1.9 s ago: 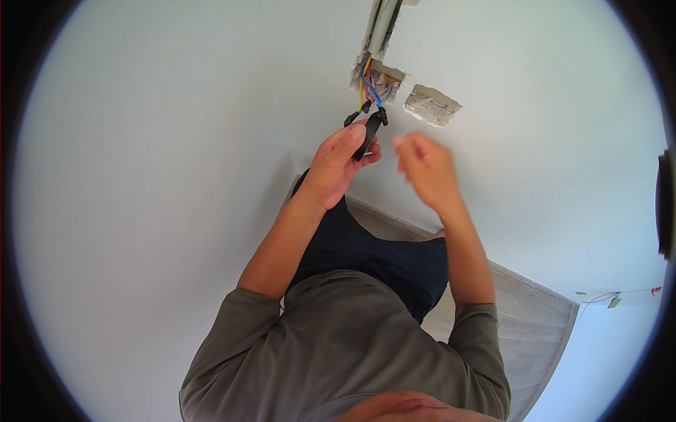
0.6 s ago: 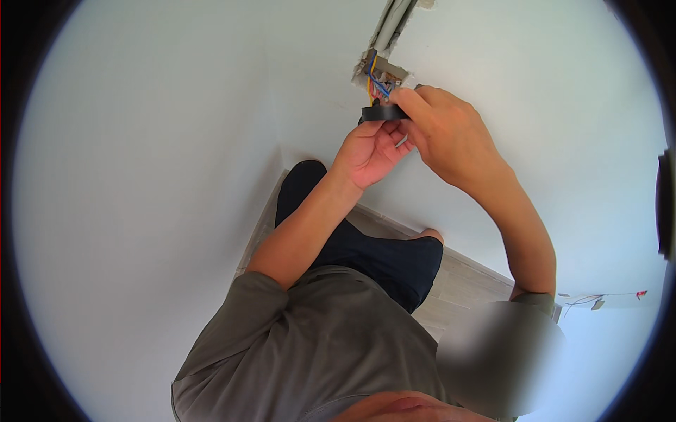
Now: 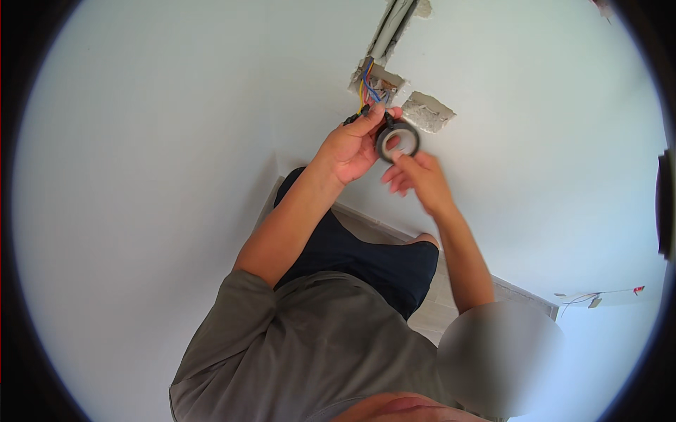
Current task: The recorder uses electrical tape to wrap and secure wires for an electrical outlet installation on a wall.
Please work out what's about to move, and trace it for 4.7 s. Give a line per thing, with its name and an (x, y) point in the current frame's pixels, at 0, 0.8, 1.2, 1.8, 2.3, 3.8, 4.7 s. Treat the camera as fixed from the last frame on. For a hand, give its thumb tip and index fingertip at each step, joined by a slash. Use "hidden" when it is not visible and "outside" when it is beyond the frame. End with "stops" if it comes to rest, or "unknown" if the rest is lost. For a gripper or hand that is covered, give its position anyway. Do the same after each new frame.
black electrical tape roll: (398, 141) (415, 123) (380, 149) (407, 118) (409, 121) (392, 108) (375, 139)
colored wire bundle with taped ends: (370, 97) (369, 98) (370, 98) (369, 100) (365, 96) (378, 81) (371, 95)
left hand: (375, 103)/(389, 109) (378, 107)/(383, 112) (380, 111)/(387, 117) (373, 120)/(384, 119) (383, 131)/(380, 115) (346, 129)/(353, 118) (375, 119)/(357, 118)
right hand: (395, 153)/(394, 165) (419, 132)/(430, 123) (372, 156)/(367, 176) (414, 128)/(412, 109) (413, 131)/(413, 122) (403, 110)/(402, 88) (364, 148)/(365, 155)

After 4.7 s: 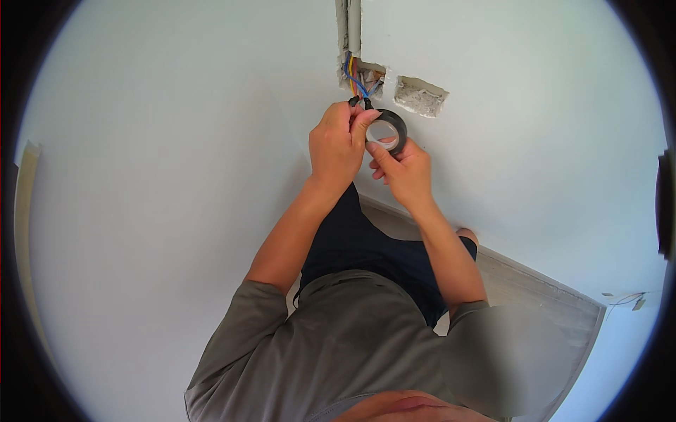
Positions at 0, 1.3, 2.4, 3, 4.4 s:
black electrical tape roll: (383, 133) (400, 97) (370, 123) (341, 130) (396, 100)
left hand: (374, 112)/(357, 114) (373, 110)/(383, 116) (361, 94)/(352, 111) (332, 120)/(317, 113) (374, 126)/(395, 137)
right hand: (370, 144)/(376, 150) (412, 108)/(421, 91) (386, 120)/(366, 115) (368, 128)/(345, 129) (411, 106)/(399, 84)

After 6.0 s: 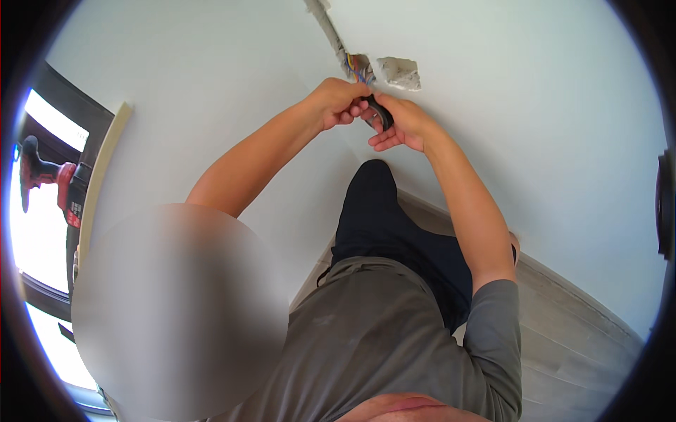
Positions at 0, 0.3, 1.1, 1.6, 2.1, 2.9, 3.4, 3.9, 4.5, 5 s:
black electrical tape roll: (377, 114) (374, 114) (403, 204) (372, 179) (359, 180) (353, 120) (352, 113) (359, 112) (366, 112) (316, 74)
colored wire bundle with taped ends: (360, 76) (358, 73) (363, 84) (363, 84) (367, 85) (363, 77) (376, 78) (369, 83) (383, 81) (367, 79)
left hand: (368, 91)/(365, 99) (367, 92)/(363, 100) (370, 141)/(357, 115) (365, 176)/(370, 168) (356, 173)/(358, 169) (369, 100)/(362, 79) (375, 100)/(366, 66) (369, 93)/(364, 76) (370, 92)/(373, 86) (317, 52)/(305, 32)
right hand: (378, 92)/(368, 117) (374, 97)/(369, 117) (416, 195)/(405, 215) (394, 102)/(389, 112) (387, 92)/(364, 105) (376, 93)/(373, 77) (386, 99)/(382, 79) (370, 99)/(369, 80) outside outside

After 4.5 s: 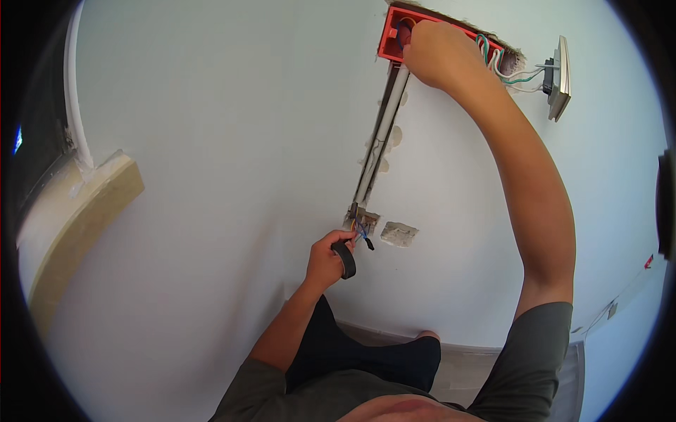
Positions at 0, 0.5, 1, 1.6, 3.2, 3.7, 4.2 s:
black electrical tape roll: (344, 260) (355, 234) (395, 137) (380, 61) (341, 266) (326, 254) (320, 240)
yellow and blue wire pair: (405, 32) (411, 31) (415, 27) (409, 38) hidden hidden (405, 46)
left hand: (352, 242)/(353, 236) (357, 211)/(359, 189) (391, 107)/(397, 84) (387, 42)/(397, 26) (354, 244)/(347, 235) (345, 237)/(348, 230) (346, 226)/(353, 230)
right hand: (421, 52)/(424, 55) (414, 47)/(431, 56) (425, 41)/(449, 48) (440, 32)/(437, 20) unknown

